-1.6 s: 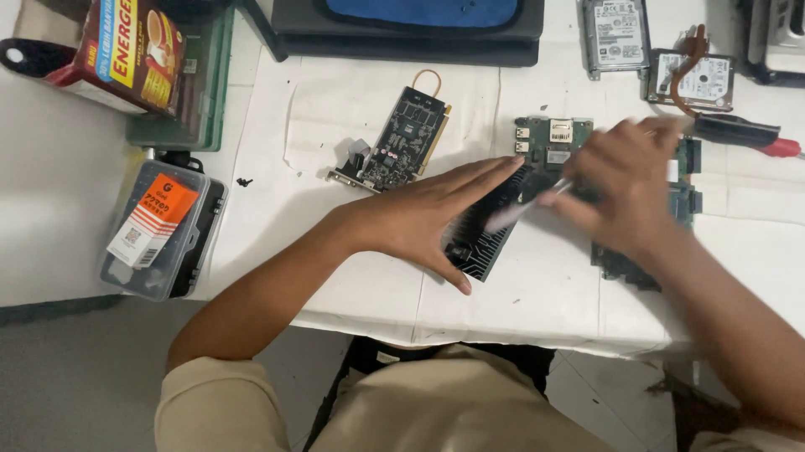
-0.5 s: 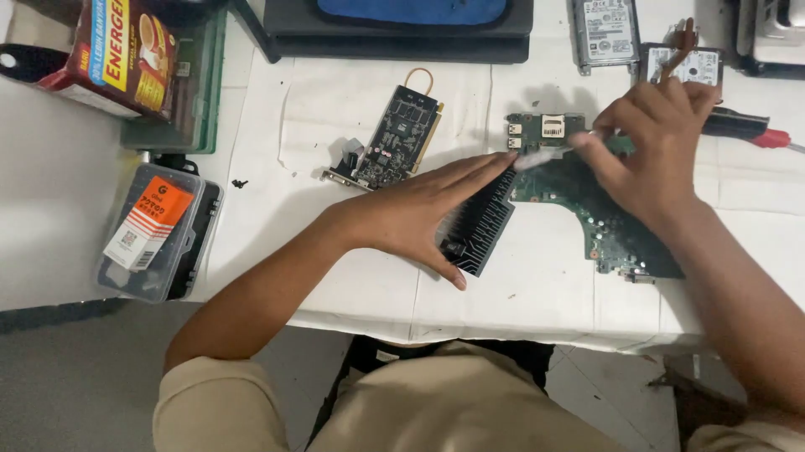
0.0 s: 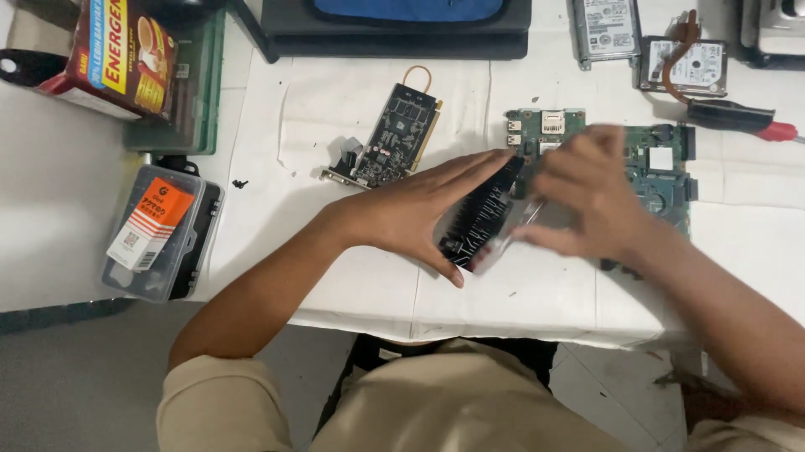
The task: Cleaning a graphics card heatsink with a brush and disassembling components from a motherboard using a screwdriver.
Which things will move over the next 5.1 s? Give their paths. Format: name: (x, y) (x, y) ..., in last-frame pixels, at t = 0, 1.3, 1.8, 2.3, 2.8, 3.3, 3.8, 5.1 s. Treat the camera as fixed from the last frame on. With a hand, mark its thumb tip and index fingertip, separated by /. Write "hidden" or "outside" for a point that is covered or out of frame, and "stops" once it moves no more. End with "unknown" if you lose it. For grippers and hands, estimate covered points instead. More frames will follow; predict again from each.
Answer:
clear toothbrush with red bristles: (521, 223) (533, 191) (574, 141) (520, 212) (526, 201) (563, 158) (530, 200) (555, 184)
right hand: (520, 227)/(541, 192) (532, 199)/(555, 170) (567, 136)/(603, 136) (520, 210)/(552, 177) (524, 206)/(554, 177) (555, 160)/(583, 142) (519, 206)/(558, 180) (564, 170)/(582, 163)

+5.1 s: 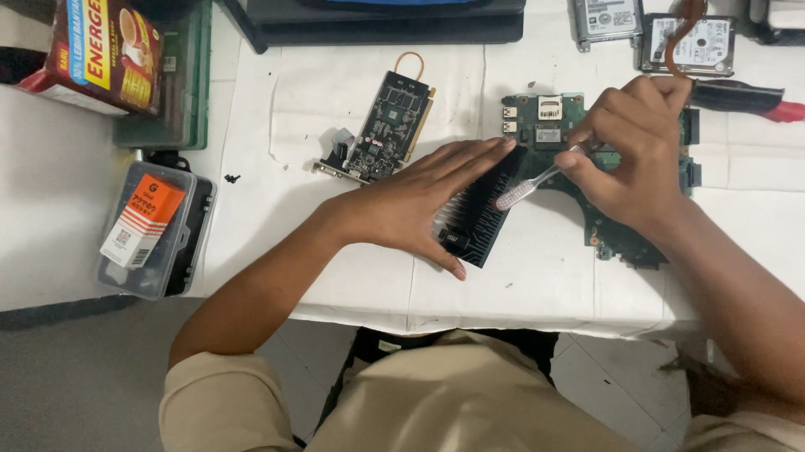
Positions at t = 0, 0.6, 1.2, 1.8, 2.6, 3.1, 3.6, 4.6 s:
clear toothbrush with red bristles: (551, 172) (546, 172) (544, 173) (544, 174) (535, 181) (518, 210) (507, 225) (547, 158)
left hand: (463, 285)/(506, 142) (464, 285)/(507, 143) (464, 285)/(507, 143) (465, 285)/(506, 145) (460, 282)/(514, 154) (452, 280)/(509, 169) (452, 281)/(504, 166) (456, 284)/(500, 141)
right hand: (559, 158)/(579, 149) (551, 161)/(571, 144) (549, 164)/(571, 148) (546, 163)/(570, 150) (531, 179)/(558, 159) (510, 221)/(534, 176) (504, 234)/(515, 185) (536, 171)/(570, 146)

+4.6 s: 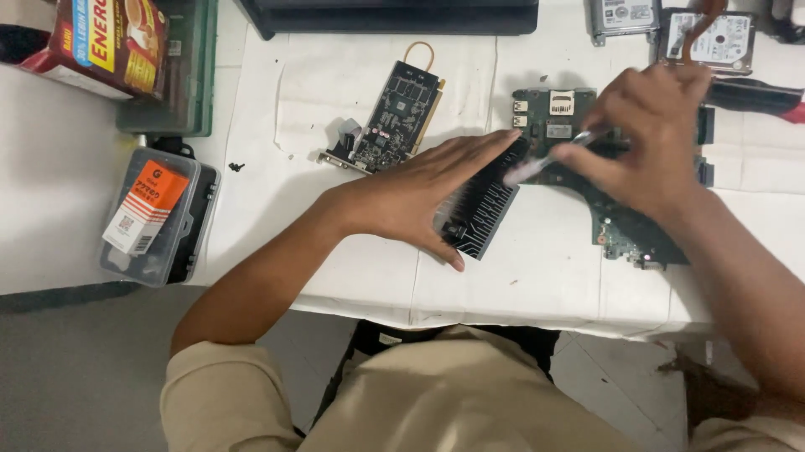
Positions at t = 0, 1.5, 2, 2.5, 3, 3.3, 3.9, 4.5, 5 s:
clear toothbrush with red bristles: (560, 153) (521, 203) (518, 206) (543, 171) (557, 154) (522, 204) (587, 117) (529, 200) (519, 220)
right hand: (548, 166)/(583, 141) (517, 205)/(536, 165) (512, 214)/(539, 174) (536, 181)/(554, 150) (543, 165)/(568, 138) (515, 216)/(542, 177) (571, 126)/(605, 109) (520, 211)/(547, 168) (511, 235)/(532, 189)

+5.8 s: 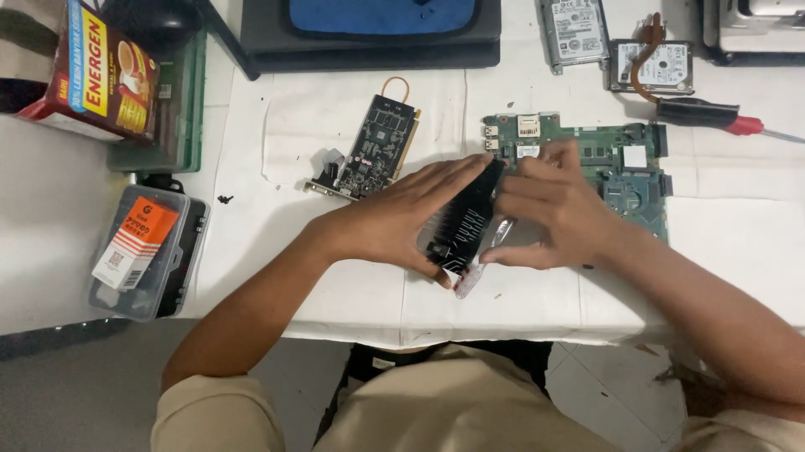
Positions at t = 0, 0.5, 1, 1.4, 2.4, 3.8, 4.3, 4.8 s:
black finned heatsink: (462, 222) (459, 221) (461, 222) (460, 222) (461, 221) (449, 157) (346, 87) (301, 114)
clear toothbrush with red bristles: (497, 241) (516, 193) (549, 143) (550, 143) (536, 164) (649, 88) (630, 88) (626, 86)
left hand: (449, 295)/(485, 156) (449, 295)/(485, 157) (451, 292)/(485, 158) (452, 293)/(487, 158) (451, 293)/(486, 159) (483, 219)/(465, 113) (398, 137)/(359, 47) (345, 154)/(317, 85)
right hand: (494, 249)/(506, 212) (510, 206)/(527, 179) (536, 148)/(564, 140) (536, 145)/(573, 139) (527, 170)/(557, 151) (616, 70)/(651, 51) (617, 77)/(628, 71) (611, 80)/(611, 68)

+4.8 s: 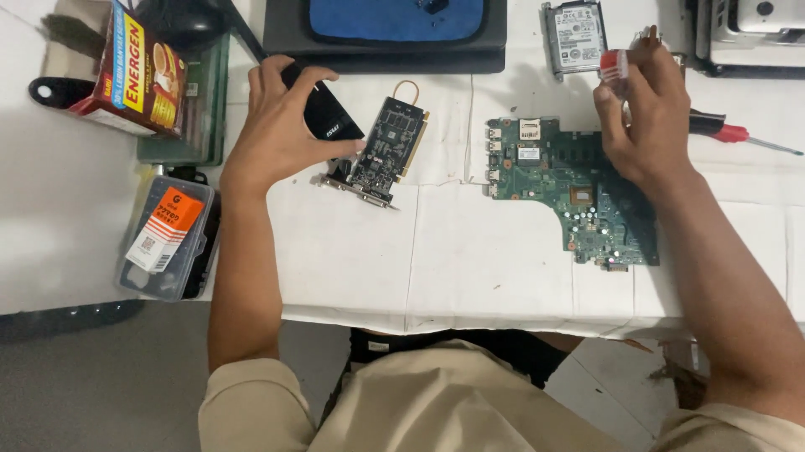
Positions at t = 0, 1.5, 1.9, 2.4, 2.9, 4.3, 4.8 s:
clear toothbrush with red bristles: (620, 90) (601, 96) (599, 101) (544, 136) (529, 154) (490, 112) (416, 141)
black graphics card: (385, 151) (391, 152) (400, 164) (479, 159) (477, 184) (438, 166) (438, 166)
left hand: (360, 148)/(336, 84) (372, 179)/(348, 156) (375, 180)/(361, 167) (461, 177)/(445, 148) (471, 209)/(467, 145) (488, 168)/(474, 141) (400, 147)/(413, 126)
right hand: (607, 85)/(607, 74) (587, 100)/(602, 106) (581, 103)/(591, 111) (544, 144)/(571, 118) (526, 154)/(560, 137) (502, 152)/(490, 134) (480, 164)/(478, 128)

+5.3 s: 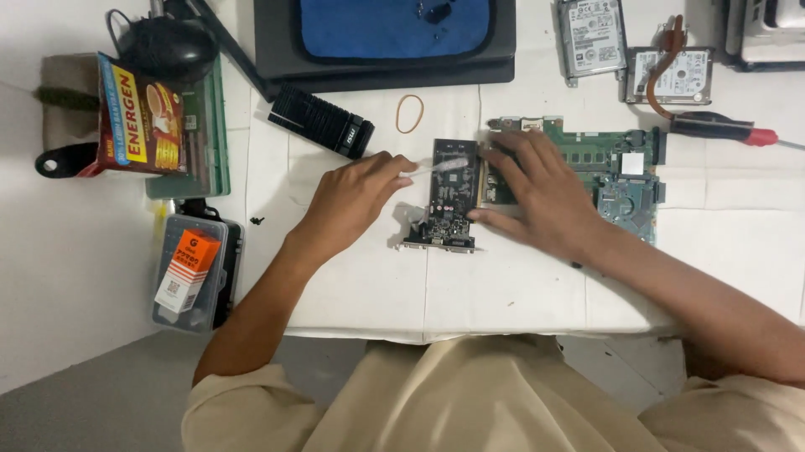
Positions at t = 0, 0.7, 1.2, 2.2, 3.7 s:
clear toothbrush with red bristles: (413, 173) (437, 198) (421, 173) (433, 203) (400, 174)
green laptop motherboard: (579, 188) (583, 186) (598, 174) stops
left hand: (406, 181)/(414, 169) (412, 199)/(432, 192) (413, 184)/(430, 175) (416, 206)/(438, 197) (391, 206)/(418, 181)
right hand: (470, 214)/(479, 154) (481, 216)/(483, 149) (511, 174)/(510, 126) (512, 173)/(511, 127) outside

